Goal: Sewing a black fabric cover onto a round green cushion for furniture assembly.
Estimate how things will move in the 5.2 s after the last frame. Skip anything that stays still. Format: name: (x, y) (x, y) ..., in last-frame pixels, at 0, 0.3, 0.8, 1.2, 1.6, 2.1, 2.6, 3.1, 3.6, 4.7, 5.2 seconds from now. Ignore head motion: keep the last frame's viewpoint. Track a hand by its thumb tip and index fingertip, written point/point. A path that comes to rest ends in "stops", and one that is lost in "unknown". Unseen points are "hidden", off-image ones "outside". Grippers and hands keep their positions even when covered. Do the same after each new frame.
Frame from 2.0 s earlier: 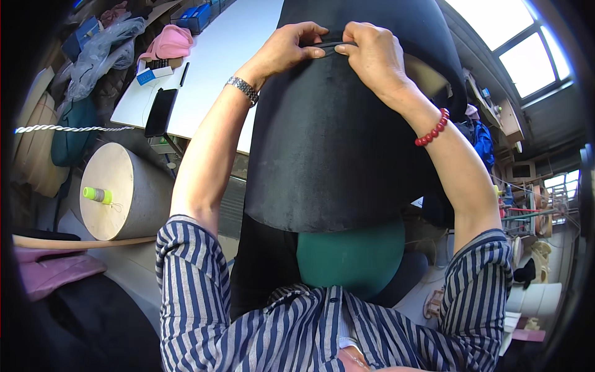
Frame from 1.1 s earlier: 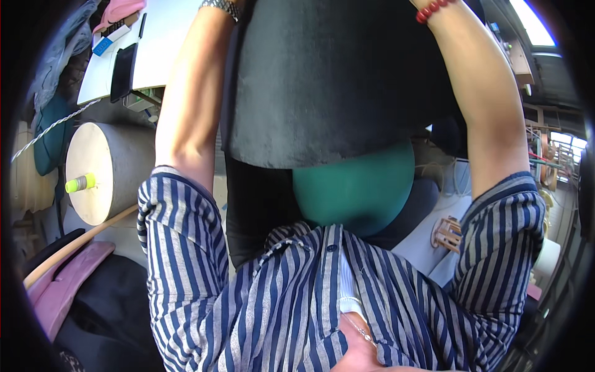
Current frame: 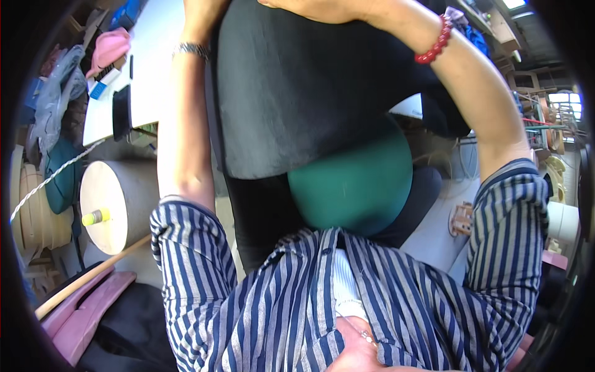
black fabric-covered chair back: (311, 65) (302, 27) (295, 22) (285, 27) (285, 32) (289, 37) (287, 36) (287, 38) (286, 35) (291, 33) (294, 36)
left hand: outside outside outside (228, 1)/outside outside outside outside outside (245, 9)/outside outside outside

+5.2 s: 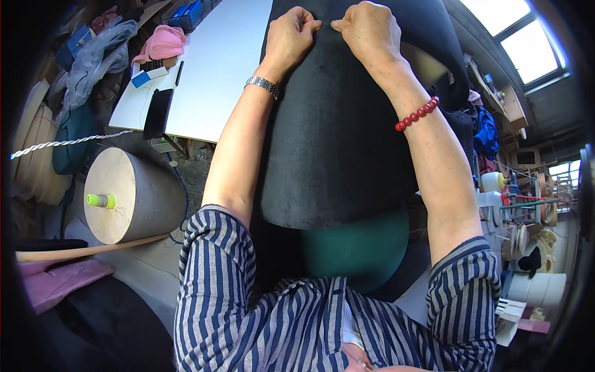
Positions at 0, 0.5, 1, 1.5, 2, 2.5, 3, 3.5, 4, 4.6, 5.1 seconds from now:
black fabric-covered chair back: (339, 102) (338, 103) (343, 109) (361, 104) (365, 102) (418, 146) (481, 149) (433, 163) (423, 188) (421, 177) (418, 184)
left hand: (317, 22)/(308, 24) (316, 37)/(302, 32) (351, 55)/(342, 45) (363, 63)/(335, 41) (375, 72)/(339, 54) (405, 152)/(370, 99) (390, 182)/(396, 114) (354, 206)/(351, 154) (340, 239)/(341, 185) (345, 203)/(347, 149) (364, 175)/(358, 160)
right hand: (341, 23)/(353, 26) (338, 37)/(350, 32) (357, 33)/(365, 33) (400, 22)/(382, 35) (410, 30)/(399, 32) (487, 96)/(471, 84) (491, 175)/(494, 169) (439, 194)/(443, 195) (432, 246)/(436, 232) (419, 210)/(424, 197) (432, 211)/(432, 218)

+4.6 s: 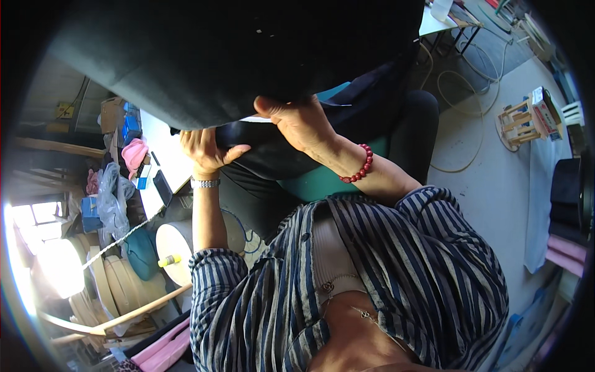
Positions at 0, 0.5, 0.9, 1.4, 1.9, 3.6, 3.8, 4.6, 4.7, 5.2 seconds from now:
black fabric-covered chair back: (270, 70) (254, 84) (257, 100) (260, 103) (252, 109) (229, 77) (227, 72) (196, 50) (198, 42) (211, 60)
left hand: (251, 145)/(213, 118) (230, 121)/(221, 116) (221, 146)/(213, 139) (211, 151)/(207, 145) (214, 139)/(211, 137) (212, 147)/(209, 143) (214, 140)/(212, 137) (220, 153)/(216, 144) stops
right hand: (256, 105)/(256, 90) (270, 91)/(269, 99) (251, 133)/(248, 118) (222, 148)/(219, 137) (253, 153)/(247, 133) (253, 120)/(239, 106) unknown

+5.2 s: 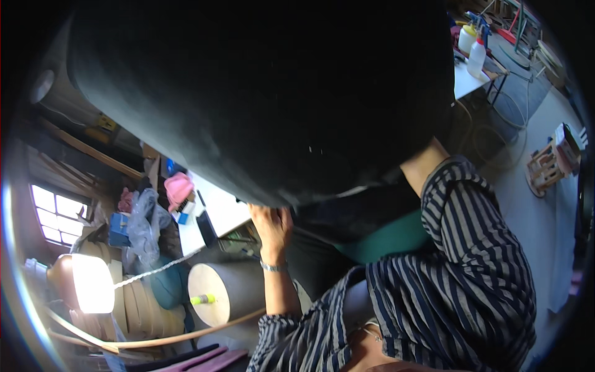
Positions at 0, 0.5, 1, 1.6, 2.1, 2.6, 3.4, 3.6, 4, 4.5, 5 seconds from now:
black fabric-covered chair back: (284, 112) (311, 138) (305, 136) (307, 151) (326, 150) (334, 140) (334, 170) (340, 175) (341, 185) (339, 174) (338, 174)
left hand: (282, 205)/(276, 195) (283, 196)/(280, 195) (284, 195)/(280, 198) (287, 205)/(278, 194) (281, 190)/(278, 185) (284, 175)/(282, 177) (284, 196)/(281, 195) (288, 205)/(286, 201) (290, 213)/(288, 210) (292, 207)/(287, 199) (259, 189)/(249, 177)

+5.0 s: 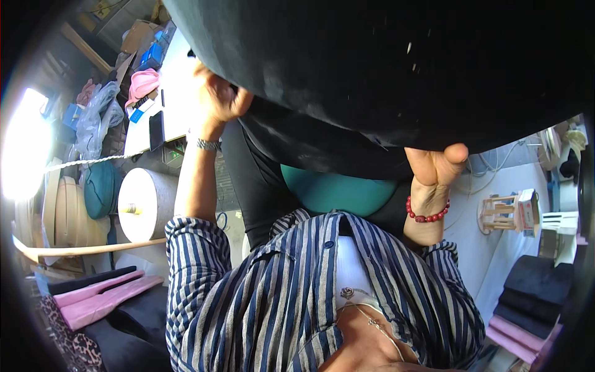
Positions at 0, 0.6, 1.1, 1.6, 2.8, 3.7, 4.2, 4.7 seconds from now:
black fabric-covered chair back: (358, 84) (322, 48) (324, 46) (325, 44) (329, 61) (333, 60) (320, 62) (325, 66)
left hand: (255, 74)/(248, 60) (229, 66)/(224, 60) (241, 39)/(232, 42) (258, 37)/(240, 38) (278, 21)/(261, 33) (287, 42)/(280, 29) stops
right hand: (469, 163)/(453, 102) (372, 87)/(372, 37) (378, 42)/(373, 19) (394, 49)/(392, 27) (429, 24)/(401, 20) (387, 44)/(369, 46) (330, 53)/(337, 44) (340, 54)/(349, 57)

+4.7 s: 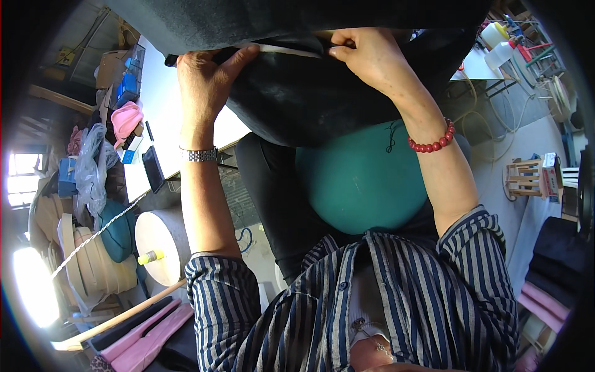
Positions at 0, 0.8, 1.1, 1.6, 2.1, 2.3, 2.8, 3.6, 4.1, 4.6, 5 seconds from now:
black fabric-covered chair back: (311, 70) (303, 68) (302, 66) (302, 66) (297, 75) (297, 71) (304, 68) (308, 68) (320, 57) (292, 81) (289, 40)
left hand: (252, 53)/(240, 42) (254, 49)/(243, 41) (254, 48)/(242, 37) (250, 42)/(230, 36) (249, 42)/(233, 32) (249, 42)/(235, 31) (251, 43)/(243, 35) (238, 40)/(223, 25) (243, 28)/(231, 6) (224, 58)/(217, 56) (219, 86)/(215, 76)
right hand: (328, 48)/(339, 49) (307, 42)/(311, 38) (307, 43)/(306, 35) (321, 25)/(326, 29) (306, 30)/(301, 10) (312, 33)/(302, 18) (307, 23)/(305, 1) (330, 31)/(328, 25) (308, 35)/(304, 31) (280, 62)/(289, 59) (303, 110)/(293, 97)

